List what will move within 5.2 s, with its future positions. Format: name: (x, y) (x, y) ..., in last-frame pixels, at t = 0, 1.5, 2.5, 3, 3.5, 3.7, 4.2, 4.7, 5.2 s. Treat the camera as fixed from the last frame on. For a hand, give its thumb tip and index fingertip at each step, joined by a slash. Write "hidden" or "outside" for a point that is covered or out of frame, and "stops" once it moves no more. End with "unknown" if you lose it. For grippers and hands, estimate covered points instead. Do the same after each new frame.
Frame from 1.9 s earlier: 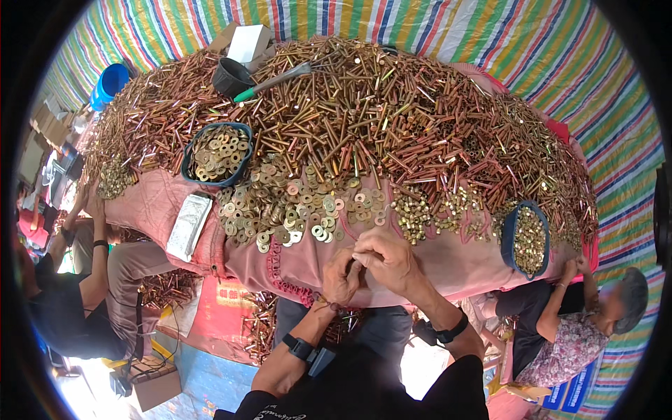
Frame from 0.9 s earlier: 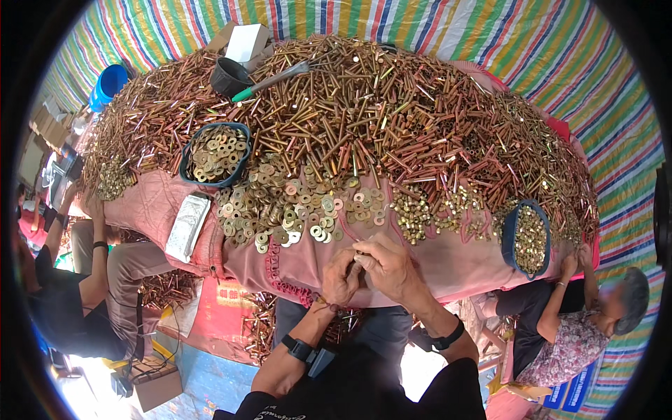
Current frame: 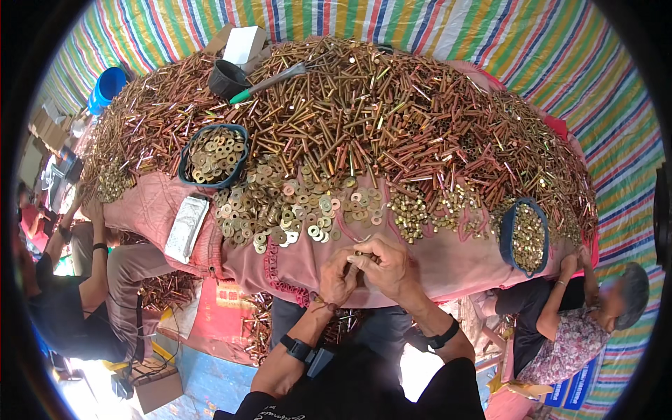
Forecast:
left hand: (359, 263)/(360, 254) (359, 256)/(359, 248) (356, 260)/(356, 250) (359, 263)/(361, 252) (360, 265)/(362, 256) (359, 266)/(361, 255) (359, 266)/(361, 256) (359, 265)/(356, 259) (367, 278)/(356, 273)
right hand: (354, 257)/(356, 250) (351, 251)/(359, 242) (359, 253)/(358, 245) (359, 258)/(364, 248) (364, 258)/(363, 247) (359, 259)/(363, 246) (352, 261)/(360, 249) (350, 260)/(362, 247) (351, 273)/(358, 253)

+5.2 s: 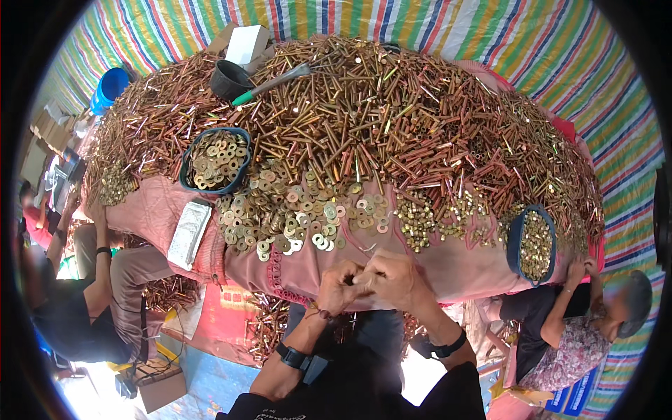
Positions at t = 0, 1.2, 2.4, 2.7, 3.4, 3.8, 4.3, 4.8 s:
left hand: (372, 286)/(361, 281) (380, 289)/(366, 287) (381, 285)/(370, 283) (380, 284)/(371, 280) (379, 283)/(372, 278) (384, 281)/(370, 284) (380, 277)/(367, 285) (316, 235)/(348, 232)
right hand: (356, 283)/(363, 263) (310, 169)/(318, 126) (316, 177)/(341, 133) (324, 172)/(347, 143) (322, 169)/(342, 154) (332, 182)/(346, 168) (339, 169)/(350, 151) (345, 219)/(345, 203)

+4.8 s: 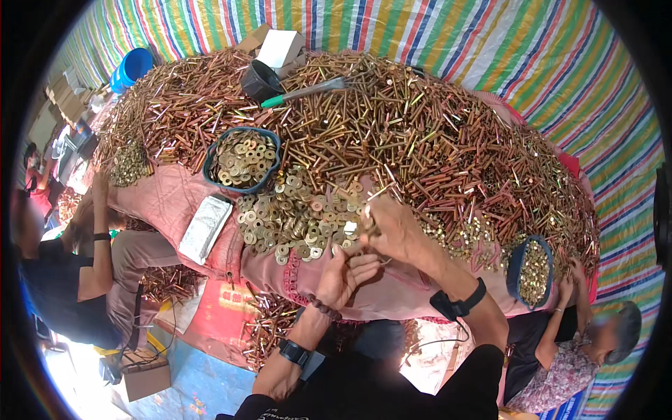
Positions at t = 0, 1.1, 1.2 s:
handful of long brass-coloured bolts: (366, 228) (353, 263) (353, 263)
left hand: (335, 244)/(363, 245) (316, 243)/(353, 239) (318, 243)/(353, 239)
right hand: (366, 232)/(370, 218) (382, 259)/(370, 239) (382, 260)/(370, 239)

